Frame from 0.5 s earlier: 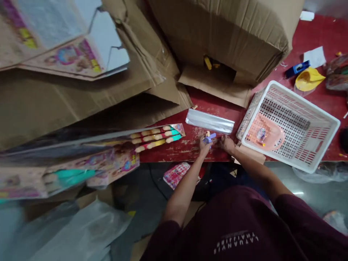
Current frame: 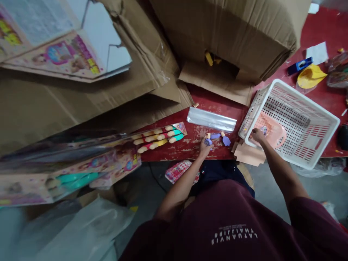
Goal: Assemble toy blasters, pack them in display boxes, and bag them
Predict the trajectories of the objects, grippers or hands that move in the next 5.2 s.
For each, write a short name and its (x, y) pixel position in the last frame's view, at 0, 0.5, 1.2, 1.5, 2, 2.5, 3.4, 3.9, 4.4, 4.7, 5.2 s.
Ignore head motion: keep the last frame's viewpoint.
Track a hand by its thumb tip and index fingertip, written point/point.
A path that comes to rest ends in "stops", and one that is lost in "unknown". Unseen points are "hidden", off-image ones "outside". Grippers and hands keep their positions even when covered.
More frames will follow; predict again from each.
purple toy blaster: (208, 141) (212, 149) (214, 163) (198, 181) (193, 186) (198, 181) stops
small bead tube: hidden hidden (220, 171) (203, 187) (200, 192) (202, 185) (202, 185) (204, 186) (202, 188) stops
left hand: (215, 144)/(210, 137) (214, 141)/(212, 143) (215, 155)/(214, 159) (199, 172)/(198, 175) (195, 180)/(194, 183) (199, 173)/(198, 177) (202, 173)/(200, 177) stops

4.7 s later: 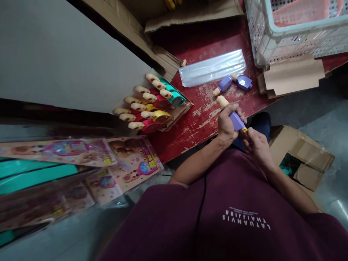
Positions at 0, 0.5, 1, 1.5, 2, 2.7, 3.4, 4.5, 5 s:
purple toy blaster: (236, 120) (234, 122) (238, 118) (235, 119) (223, 119) (167, 114) (158, 107) (164, 105) (164, 105)
printed toy display box: (154, 104) (154, 104) (154, 104) (154, 104) (154, 104) (160, 93) (162, 95) (142, 99) (162, 120)
left hand: (237, 100)/(235, 111) (233, 99)/(233, 112) (237, 95)/(237, 108) (234, 96)/(236, 109) (227, 125)/(220, 107) (177, 125)/(171, 119) (178, 124)/(171, 118) (135, 59)/(159, 55) unknown
right hand: (248, 127)/(247, 139) (249, 130)/(247, 144) (242, 135)/(246, 127) (246, 128)/(243, 137) (224, 126)/(225, 110) (176, 112)/(166, 112) (162, 104)/(161, 102) (180, 91)/(177, 102) unknown

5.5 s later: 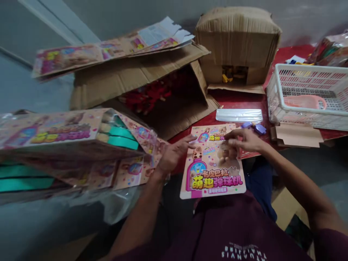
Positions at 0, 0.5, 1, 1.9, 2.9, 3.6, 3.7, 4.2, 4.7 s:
printed toy display box: (213, 156) (211, 136) (213, 133) (216, 131) (217, 131) (219, 145) (219, 145) (217, 141) (212, 139)
clear plastic bag: hidden hidden hidden hidden hidden (237, 115) (238, 115) (230, 93) (297, 109)
left hand: (186, 146)/(196, 142) (220, 162)/(219, 154) (224, 156)/(223, 147) (224, 156)/(226, 148) (195, 139)/(189, 133) (197, 137)/(192, 130) (196, 137)/(192, 130) (196, 133)/(187, 124) (269, 107)/(265, 109)
right hand: (227, 144)/(221, 137) (218, 136)/(217, 131) (219, 133)/(219, 129) (218, 137)/(215, 123) (219, 139)/(212, 125) (236, 113)/(237, 108) (236, 112)/(238, 111) (240, 88)/(243, 94) (334, 93)/(333, 102)

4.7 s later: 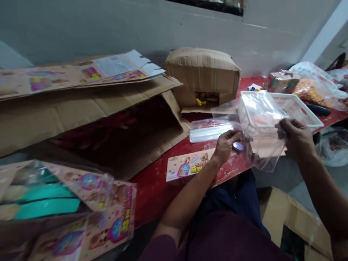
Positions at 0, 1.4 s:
clear plastic bag: (262, 130) (248, 173)
left hand: (241, 131)/(239, 131) (235, 171)/(234, 174)
right hand: (283, 118)/(284, 123) (259, 169)/(258, 169)

